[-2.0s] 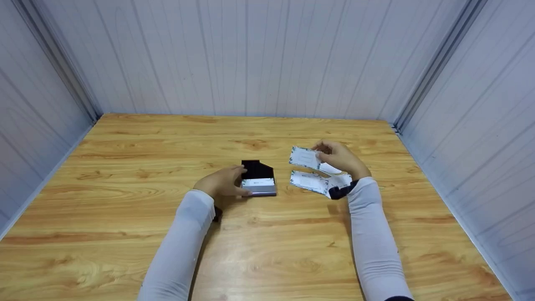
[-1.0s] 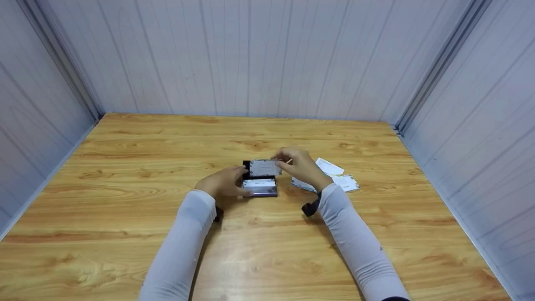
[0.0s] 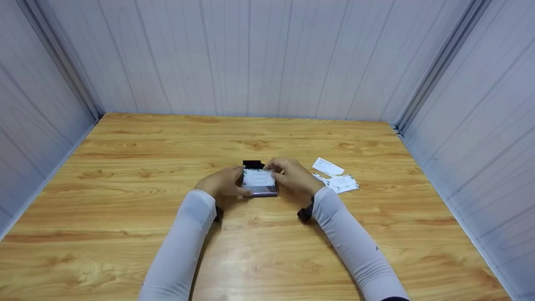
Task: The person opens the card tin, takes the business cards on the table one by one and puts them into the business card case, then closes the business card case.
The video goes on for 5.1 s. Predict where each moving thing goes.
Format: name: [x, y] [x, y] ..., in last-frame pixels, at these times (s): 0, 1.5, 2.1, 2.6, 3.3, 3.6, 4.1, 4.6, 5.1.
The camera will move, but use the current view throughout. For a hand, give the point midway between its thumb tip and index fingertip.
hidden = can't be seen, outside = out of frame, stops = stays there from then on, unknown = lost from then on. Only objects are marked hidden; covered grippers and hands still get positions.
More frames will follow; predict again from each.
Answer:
white business card with green corners: [306, 184] [306, 184] [306, 184] [306, 184] [308, 180] [308, 179] [307, 178] [303, 176] [284, 170]
right hand: [265, 171] [266, 180] [280, 172] [309, 175] [311, 182] [311, 180] [312, 170] [308, 167] [291, 162]

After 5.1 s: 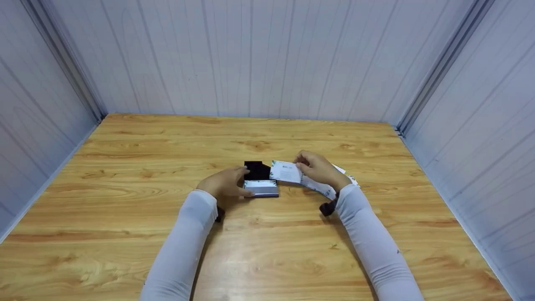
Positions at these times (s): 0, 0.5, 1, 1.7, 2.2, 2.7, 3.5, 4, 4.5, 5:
white business card with green corners: [286, 171] [266, 172] [261, 175] [260, 182] stops
right hand: [292, 163] [272, 163] [266, 165] [265, 177] [266, 180] [268, 179] [302, 169] [314, 177] stops

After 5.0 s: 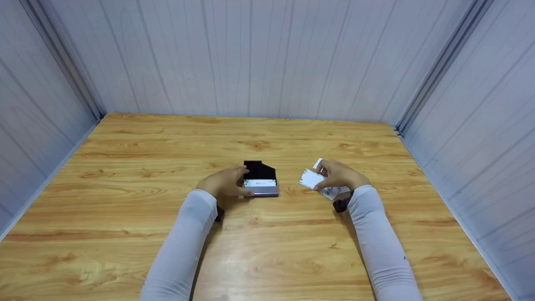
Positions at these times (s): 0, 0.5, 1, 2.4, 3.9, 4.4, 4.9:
white business card with green corners: [314, 181] [315, 181] [309, 174] [264, 174] [260, 181] stops
right hand: [313, 179] [314, 173] [307, 163] [269, 166] [264, 176] [264, 178] [265, 180]

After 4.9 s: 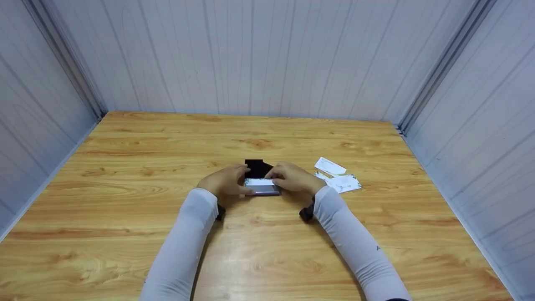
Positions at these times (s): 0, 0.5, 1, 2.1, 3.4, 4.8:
white business card with green corners: [324, 180] [324, 180] [324, 180] [324, 185] [321, 180] [284, 169]
right hand: [266, 179] [268, 178] [290, 171] [323, 181] [324, 172] [292, 162]

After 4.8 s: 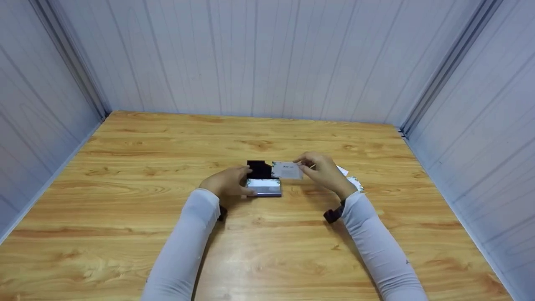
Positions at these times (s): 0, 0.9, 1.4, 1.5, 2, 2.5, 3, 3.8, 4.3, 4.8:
white business card with green corners: [287, 171] [263, 175] [264, 177] [263, 177] [264, 179] stops
right hand: [294, 163] [272, 167] [271, 169] [272, 171] [271, 177] [269, 181] [270, 179] [303, 164] [329, 166] [344, 178]

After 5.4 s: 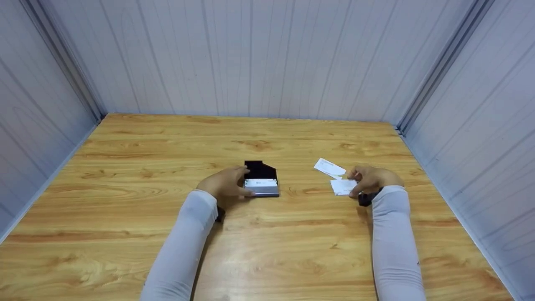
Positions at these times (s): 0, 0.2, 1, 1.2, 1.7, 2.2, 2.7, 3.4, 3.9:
white business card with green corners: [345, 187] [345, 189] [347, 187] [347, 186] [342, 179] [329, 168] [307, 160] [284, 165] [270, 169]
right hand: [346, 186] [348, 187] [353, 183] [354, 181] [351, 174] [337, 162] [314, 156] [290, 159] [279, 164]

